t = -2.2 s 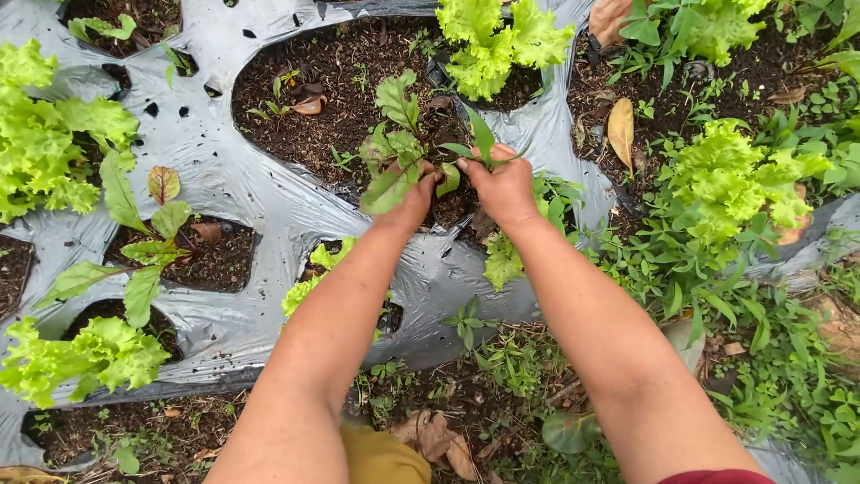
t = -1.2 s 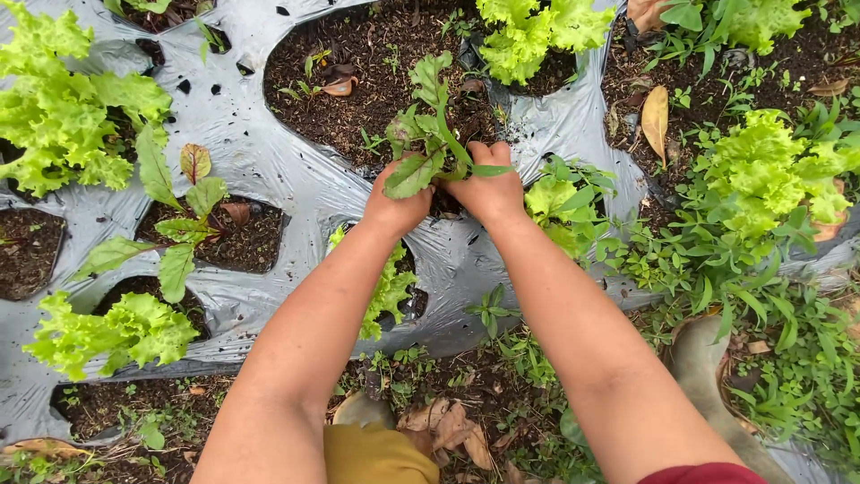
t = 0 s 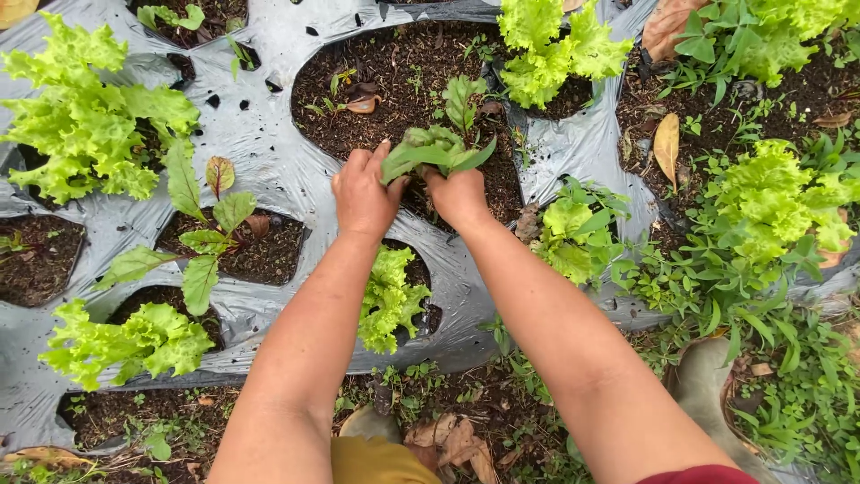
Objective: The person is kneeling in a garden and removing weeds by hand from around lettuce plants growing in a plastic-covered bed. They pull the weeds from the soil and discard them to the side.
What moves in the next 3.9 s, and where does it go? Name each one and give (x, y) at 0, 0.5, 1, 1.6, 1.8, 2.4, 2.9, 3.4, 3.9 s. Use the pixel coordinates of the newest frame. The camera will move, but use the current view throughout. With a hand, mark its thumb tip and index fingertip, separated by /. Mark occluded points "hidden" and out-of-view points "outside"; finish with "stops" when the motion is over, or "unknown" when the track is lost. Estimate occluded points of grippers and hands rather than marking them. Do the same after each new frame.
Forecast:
weed sprig with long narrow green leaves: (453, 157) (425, 143) (430, 136) (450, 83) (447, 123) (429, 129) (538, 181) (522, 183) (505, 150)
left hand: (401, 184)/(385, 145) (397, 170)/(391, 163) (397, 159)/(396, 159) (449, 212)/(447, 200) (451, 215)/(453, 194) (460, 206)/(458, 191) (468, 199)/(465, 189) (482, 162)/(481, 140) (470, 165)/(464, 161)
right hand: (422, 160)/(430, 170) (436, 140)/(441, 134) (460, 149)/(459, 143) (449, 98)/(450, 105) (463, 139)/(469, 132) (461, 137)/(457, 131) (515, 225)/(514, 212) (509, 208)/(512, 194) (515, 171)/(521, 156)

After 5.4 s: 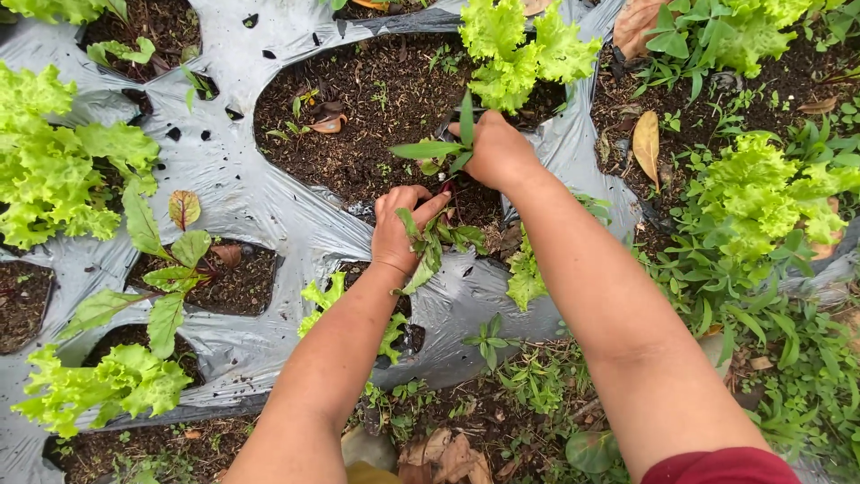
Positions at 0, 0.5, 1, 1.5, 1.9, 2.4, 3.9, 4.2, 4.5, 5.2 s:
weed sprig with long narrow green leaves: (451, 145) (503, 121) (509, 145) (530, 142) (455, 189) (408, 207) (487, 304) (456, 391) (458, 438) (458, 438)
left hand: (441, 220)/(447, 198) (445, 213)/(441, 194) (445, 157)/(427, 158) (434, 191)/(425, 175) (428, 209)/(414, 195) (392, 205)/(391, 203) (481, 217)/(488, 195) (461, 214)/(470, 192) (430, 206)/(433, 186) (417, 196)/(413, 199)
right hand: (464, 157)/(469, 141) (491, 166)/(492, 139) (490, 182)/(502, 163) (501, 178)/(511, 163) (448, 229)/(462, 214) (410, 248)/(418, 228) (466, 303)/(465, 290) (472, 424)/(462, 366) (462, 244)/(458, 232) (446, 198)/(445, 189)

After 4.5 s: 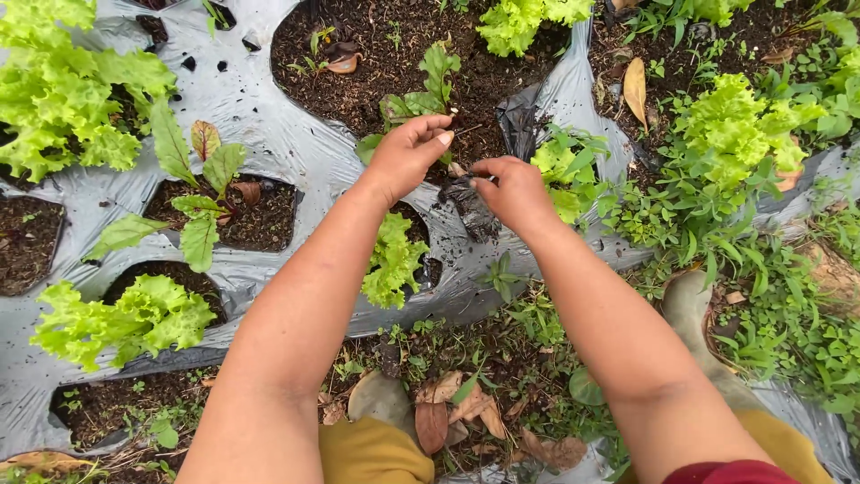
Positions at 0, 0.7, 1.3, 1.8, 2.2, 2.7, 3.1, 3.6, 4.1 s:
left hand: (450, 138)/(450, 120) (432, 137)/(426, 142) (426, 96)/(430, 97) (487, 185)/(482, 148) (468, 206)/(466, 181) (509, 167)/(513, 98) (536, 210)/(525, 194) (518, 167)/(519, 161) (506, 191)/(509, 185)
right hand: (476, 181)/(472, 170) (455, 143)/(454, 136) (462, 147)/(465, 142) (529, 126)/(530, 113) (546, 310)/(524, 295) (641, 247)/(627, 232) (617, 174)/(615, 168) (627, 200)/(620, 191) (615, 213)/(607, 206)

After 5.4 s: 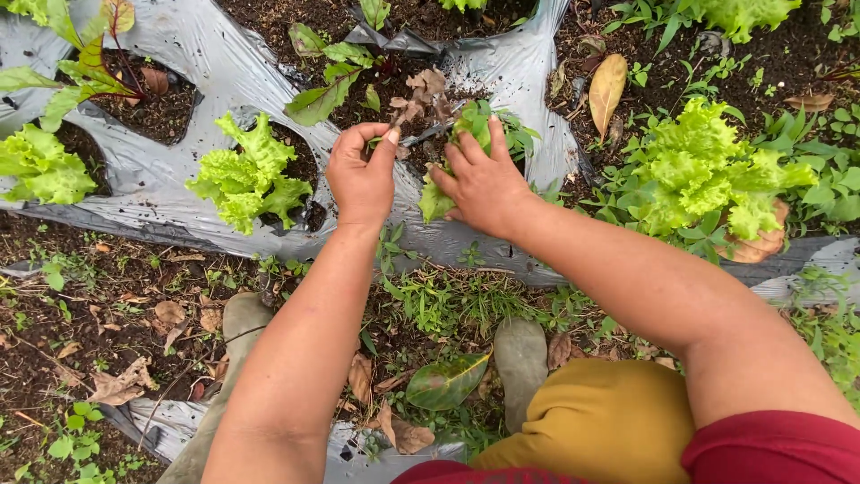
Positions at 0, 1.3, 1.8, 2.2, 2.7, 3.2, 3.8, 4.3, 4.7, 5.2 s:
crumpled dry brown leaf: (423, 97) (461, 121) (471, 113) (428, 58) (508, 239) (460, 155) (477, 169) (482, 165) (505, 162) (486, 212)
left hand: (391, 135)/(387, 133) (458, 165)/(440, 140) (450, 144)/(447, 145) (443, 96)/(444, 91) (492, 254)/(489, 256) (445, 163)/(445, 161) (468, 193)/(462, 187) (456, 175)/(459, 172) (479, 182)/(482, 182) (459, 182)/(473, 156)
right hand: (445, 214)/(436, 173) (484, 234)/(473, 201) (519, 159)/(517, 144) (513, 193)/(512, 158) (501, 189)/(502, 191) (510, 171)/(507, 164) (493, 175)/(494, 174) (488, 200)/(494, 200) (490, 257)/(486, 255) (531, 212)/(538, 210)

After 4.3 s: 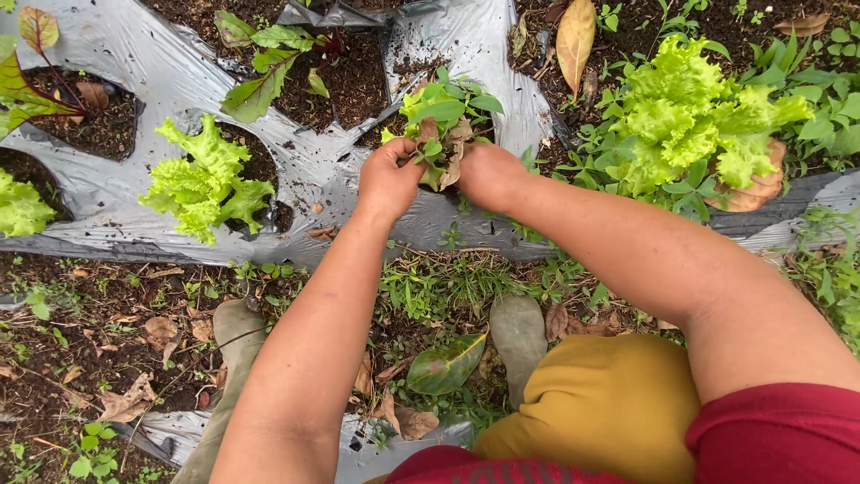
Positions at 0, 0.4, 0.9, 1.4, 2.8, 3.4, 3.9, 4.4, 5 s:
crumpled dry brown leaf: (447, 145) (468, 141) (472, 230) stops
left hand: (421, 159)/(424, 156) (441, 166)/(446, 165) (421, 168)/(433, 138) (447, 181)/(452, 161) (434, 163)/(448, 144) (423, 155)/(443, 136) (460, 201)/(472, 195) (425, 195)/(427, 166) (418, 203)/(408, 166)
right hand: (460, 181)/(467, 180) (465, 243)/(461, 240) (502, 191)/(509, 187) (503, 170)/(505, 154) (474, 211)/(460, 215) (462, 241)/(455, 240) (503, 176)/(495, 163) (473, 141)/(474, 146) (436, 157)/(433, 151)

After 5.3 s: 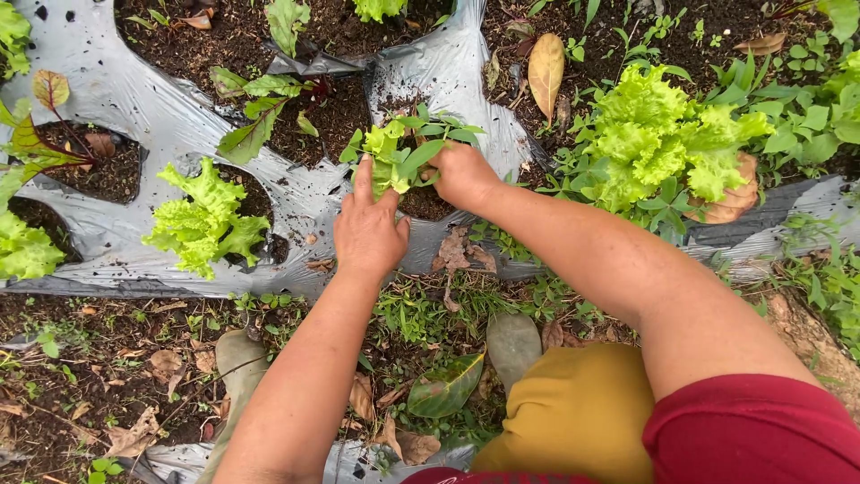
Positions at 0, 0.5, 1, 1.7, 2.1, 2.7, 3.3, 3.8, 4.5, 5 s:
leafy weed clump with oval green leaves: (434, 138) (428, 136) (417, 132) (433, 132) (427, 129) (429, 134) (447, 131) (446, 112) (407, 95) (427, 166)
left hand: (404, 220)/(393, 198) (402, 225)/(391, 209) (401, 228)/(389, 209) (429, 223)/(428, 200) (436, 232)/(429, 206) (436, 264)/(437, 226) (413, 202)/(413, 173) (405, 209)/(392, 167) (410, 216)/(395, 172) (414, 226)/(396, 181)
right hand: (430, 171)/(429, 170) (416, 180)/(417, 174) (421, 164)/(409, 163) (455, 167)/(445, 154) (412, 152)/(406, 153) (397, 188)/(390, 188) (495, 139)/(491, 134) (489, 120)/(483, 115) (432, 130)/(440, 129) (460, 155)/(455, 158)

